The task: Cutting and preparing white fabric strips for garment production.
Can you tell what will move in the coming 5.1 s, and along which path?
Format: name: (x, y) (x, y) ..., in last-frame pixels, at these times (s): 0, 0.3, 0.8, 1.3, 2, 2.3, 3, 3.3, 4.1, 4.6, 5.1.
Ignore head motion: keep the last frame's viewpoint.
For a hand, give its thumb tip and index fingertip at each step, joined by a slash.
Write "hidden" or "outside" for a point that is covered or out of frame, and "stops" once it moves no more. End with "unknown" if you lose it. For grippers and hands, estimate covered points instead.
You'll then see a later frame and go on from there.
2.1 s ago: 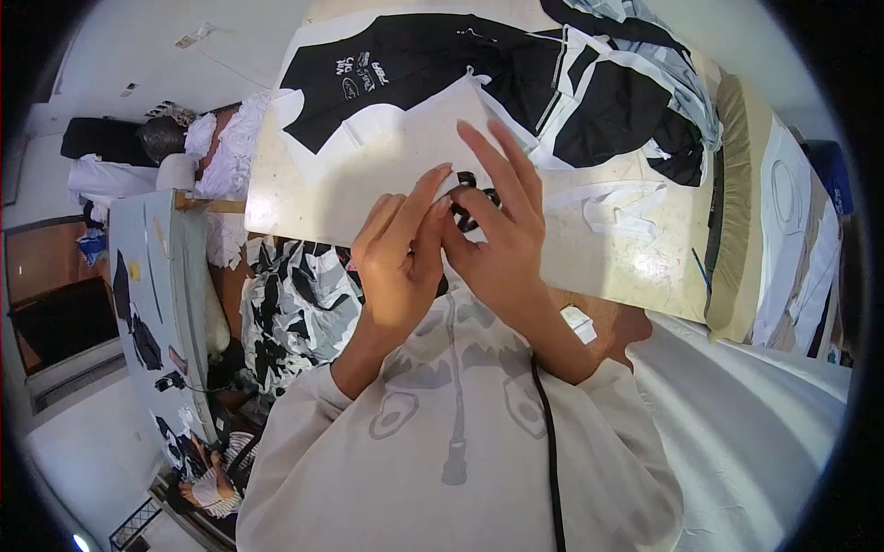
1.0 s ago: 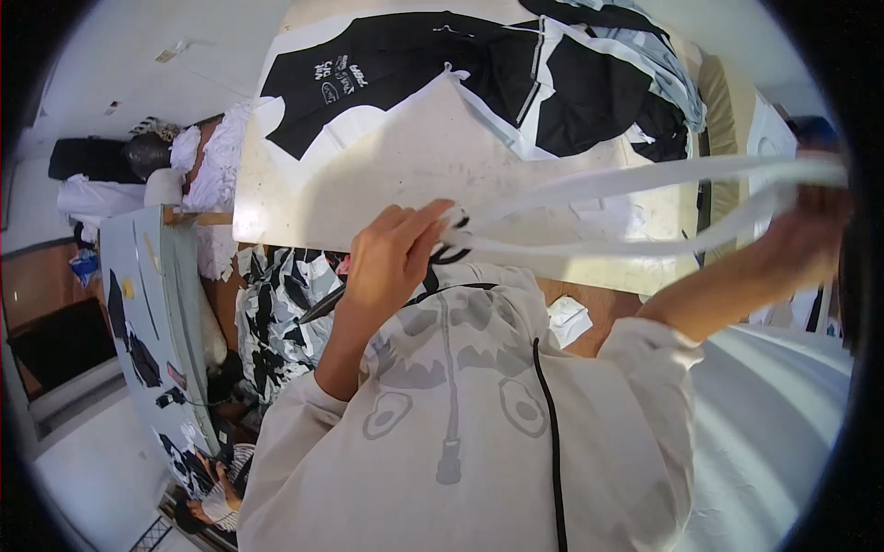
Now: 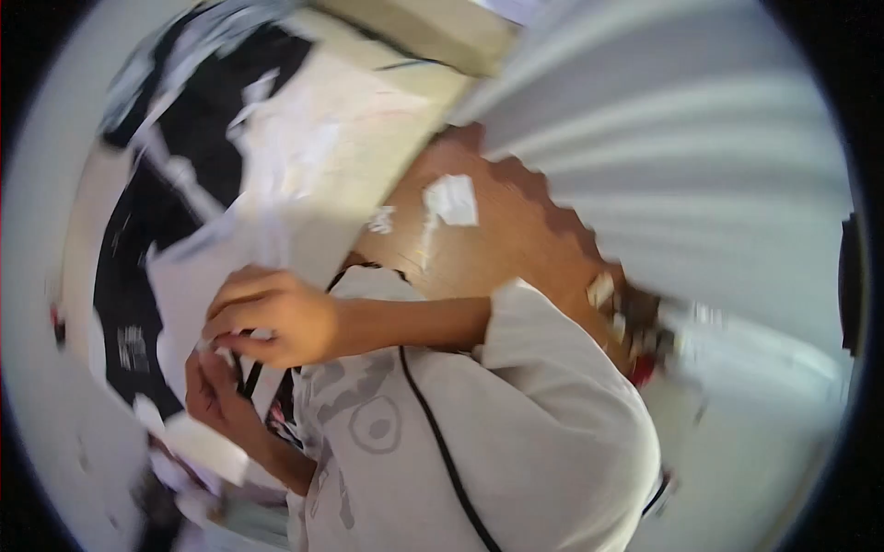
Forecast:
black scissors: (246, 379) (276, 325) (283, 410) outside outside outside (287, 515) (306, 492) (333, 464) (299, 480) (258, 475)
white fabric strip: (242, 283) (276, 244) (284, 349) (398, 546) outside outside outside (503, 484) (324, 441) (286, 452) (240, 447)
left hand: (203, 352)/(215, 342) (238, 294)/(244, 284) (245, 395)/(243, 357) outside outside outside (295, 501)/(291, 494) (345, 481)/(339, 473) (314, 441)/(316, 431) (265, 457)/(276, 449) (227, 455)/(240, 437)
right hand: (230, 347)/(219, 340) (279, 301)/(267, 280) (309, 443)/(306, 428) outside outside outside outside (794, 351)/(793, 334) (345, 447)/(335, 443) (299, 452)/(288, 447) (270, 454)/(251, 444)

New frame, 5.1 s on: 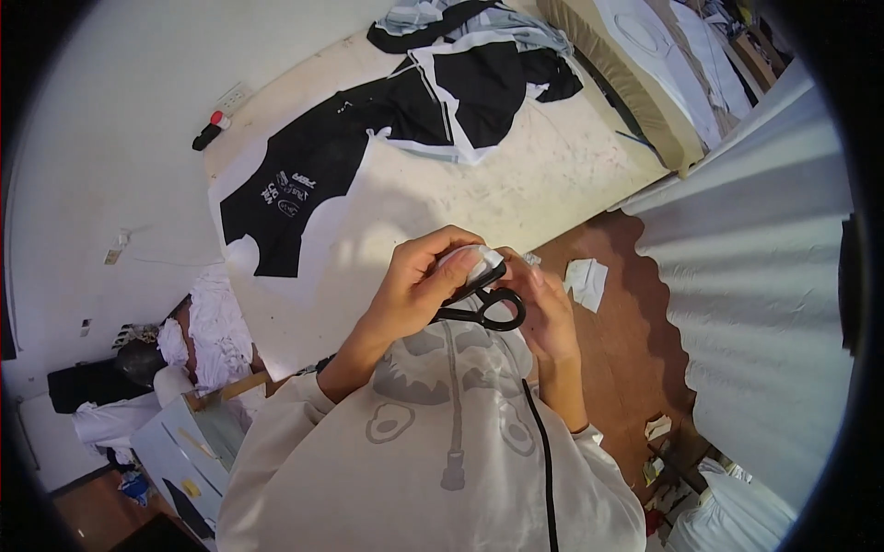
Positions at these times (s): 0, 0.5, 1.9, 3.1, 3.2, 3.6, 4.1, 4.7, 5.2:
black scissors: (470, 306) (451, 251) (409, 259) (399, 276) (397, 280) (390, 247) (376, 227) (395, 226) (402, 228)
white fabric strip: (483, 261) (436, 220) (430, 267) (399, 235) (396, 235) (360, 212) (340, 221) (364, 217) (370, 232)
left hand: (475, 253)/(484, 256) (429, 215)/(441, 228) (398, 231)/(399, 224) (392, 225)/(400, 207) (392, 224)/(404, 208) (368, 202)/(375, 200) (320, 217)/(349, 233) (332, 226)/(372, 219) (346, 243)/(371, 226)
right hand: (525, 275)/(489, 270) (447, 258)/(452, 241) (487, 232)/(469, 224) (420, 244)/(405, 221) (421, 240)/(406, 220) (439, 228)/(441, 200) (380, 258)/(374, 236) (378, 251)/(384, 237) (392, 250)/(400, 239)

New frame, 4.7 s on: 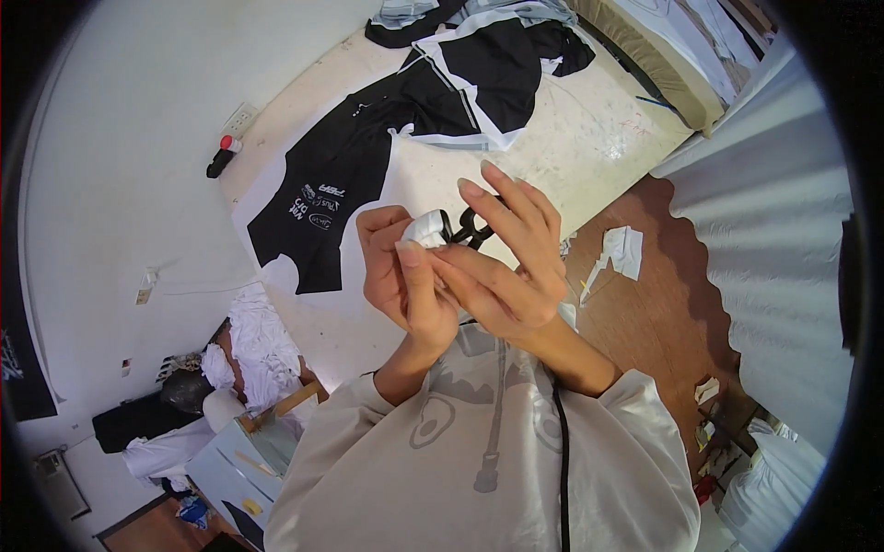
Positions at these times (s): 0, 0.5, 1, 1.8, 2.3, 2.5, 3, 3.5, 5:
black scissors: (464, 235) (475, 237) (442, 242) (435, 280) (493, 307) (467, 295) (451, 258) (434, 257) (385, 226)
white fabric strip: (428, 229) (440, 245) (445, 267) (585, 259) (533, 193) (488, 218) (434, 249) (347, 204) (359, 213)
left hand: (400, 246)/(435, 229) (420, 263)/(437, 237) (407, 255)/(402, 242) (481, 228)/(469, 243) (503, 305)/(469, 307) (458, 278)/(433, 289) (400, 233)/(413, 245) (309, 193)/(343, 193) (345, 225)/(349, 222)
right hand: (448, 264)/(454, 248) (466, 261)/(475, 250) (488, 300)/(505, 309) (792, 103)/(788, 101) (546, 14)/(528, 21) (506, 123)/(516, 126) (456, 287)/(465, 277) (551, 238)/(555, 236) (381, 234)/(387, 213)

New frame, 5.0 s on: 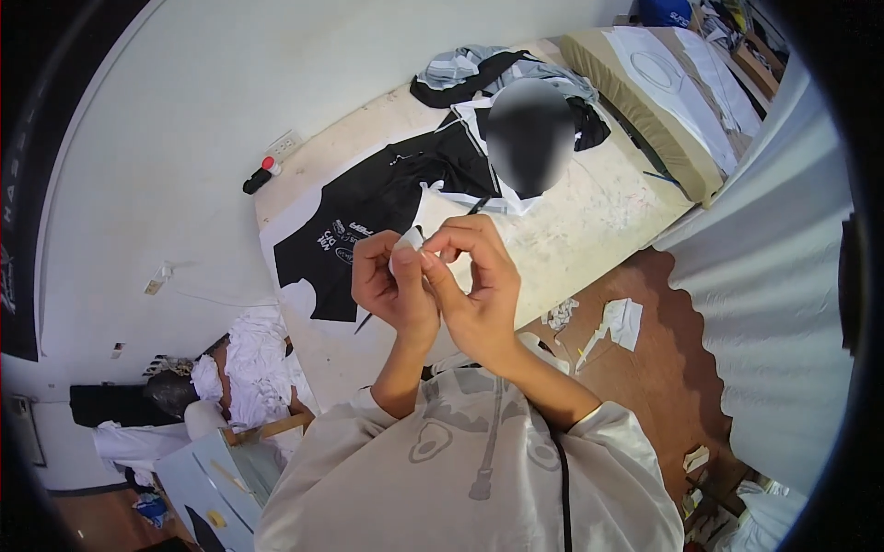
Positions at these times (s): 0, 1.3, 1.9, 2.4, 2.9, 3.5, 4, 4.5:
black scissors: (428, 255) (393, 266) (428, 307) (448, 306) (461, 277) (460, 303) (446, 283) (446, 291)
white fabric strip: (410, 241) (456, 264) (530, 211) (451, 248) (428, 229) (446, 231) (448, 227) (448, 223)
left hand: (400, 248)/(399, 249) (380, 224)/(378, 231) (422, 282)/(415, 273) (393, 278)/(437, 263) (405, 222)/(423, 218) (422, 220)/(438, 234) (460, 226)/(461, 220) (455, 221)/(454, 215)
right hand: (423, 261)/(432, 245) (548, 313)/(541, 279) (670, 82)/(660, 56) (485, 197)/(481, 188) (446, 270)/(449, 242) (462, 271)/(466, 241) (456, 252)/(467, 214) (449, 262)/(455, 197)

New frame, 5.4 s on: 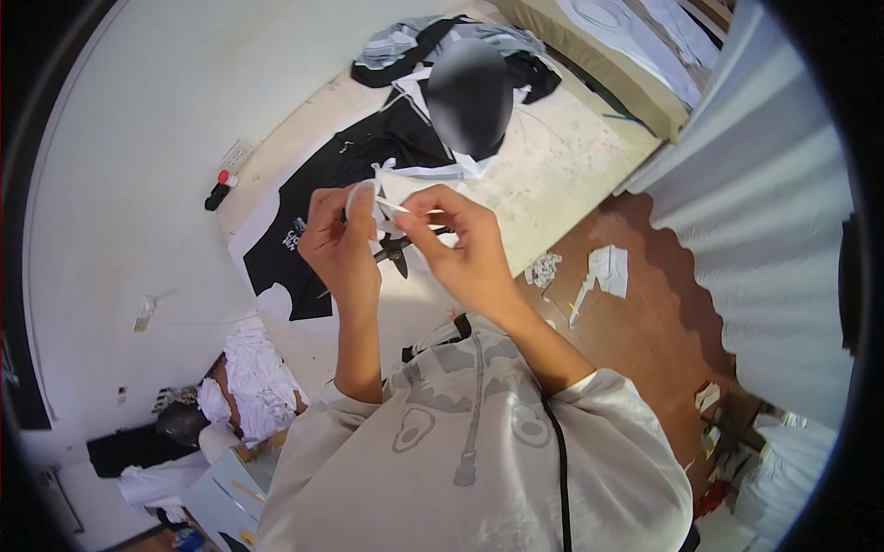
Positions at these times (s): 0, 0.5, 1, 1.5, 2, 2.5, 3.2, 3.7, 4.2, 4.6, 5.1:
black scissors: (394, 248) (379, 254) (399, 279) (386, 279) (406, 261) (407, 271) (395, 246) (366, 270) (381, 289) (384, 292) (400, 287)
white fabric strip: (383, 204) (398, 251) (474, 170) (443, 148) (378, 242) (402, 212) (366, 223) (353, 239) (356, 259) (353, 264) (372, 250)
left hand: (367, 193)/(367, 191) (359, 210)/(359, 194) (388, 266)/(381, 248) (318, 251)/(299, 243) (354, 228)/(328, 221) (380, 200)/(381, 208) (336, 218)/(340, 210) (351, 237)/(352, 231) (348, 242)/(346, 242) (345, 247)/(345, 252) (356, 242)/(357, 245)
right hand: (404, 220)/(406, 211) (430, 292)/(416, 270) (572, 26)/outside (585, 17)/(594, 7) (387, 273)/(384, 234) (412, 234)/(421, 204) (373, 242)/(368, 216) (364, 247)/(349, 240) (359, 278)/(341, 261) (350, 265)/(349, 264) (368, 263)/(368, 253)

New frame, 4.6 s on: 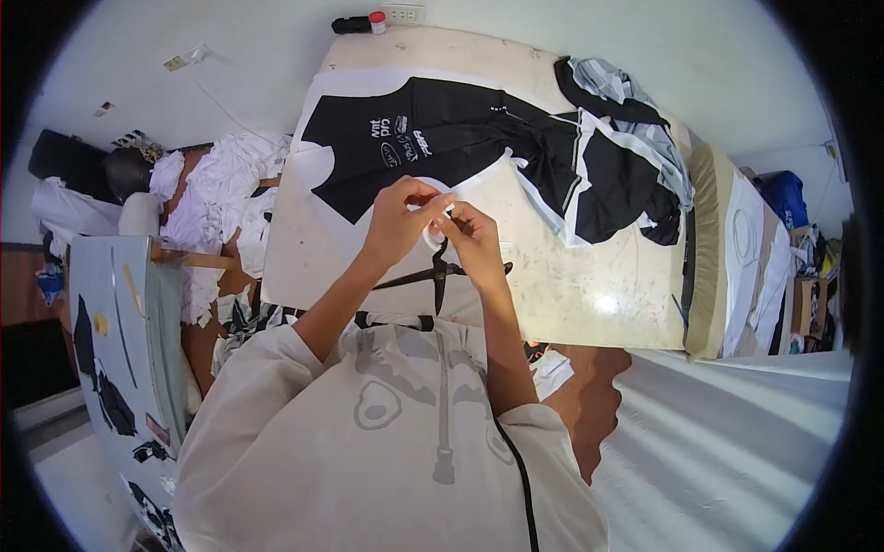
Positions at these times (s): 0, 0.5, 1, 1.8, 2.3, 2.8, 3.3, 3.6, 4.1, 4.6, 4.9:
black scissors: (441, 269) (457, 279) (455, 275) (448, 266) (464, 292) (466, 295) (471, 294) (453, 282) (475, 284) (479, 288) (482, 294)
white fabric strip: (439, 221) (466, 228) (463, 228) (494, 264) (613, 273) (553, 235) (449, 268) (438, 270) (473, 249) (483, 263) (472, 263)
left hand: (449, 202)/(441, 203) (466, 211)/(461, 211) (468, 213)/(464, 213) (431, 204)/(435, 206) (448, 275)/(453, 254) (456, 278)/(450, 269) (440, 256)/(433, 235) (441, 251)/(438, 232) (454, 270)/(449, 252) (476, 260)/(493, 249) (469, 276)/(490, 264)
right hand: (436, 219)/(434, 215) (449, 231)/(458, 225) (457, 233)/(461, 217) (567, 276)/(553, 312) (751, 284)/(725, 318) (638, 183)/(646, 187) (446, 279)/(456, 266) (430, 277)/(439, 262) (470, 257)/(469, 248) (467, 261)/(467, 247) (454, 278)/(458, 257)

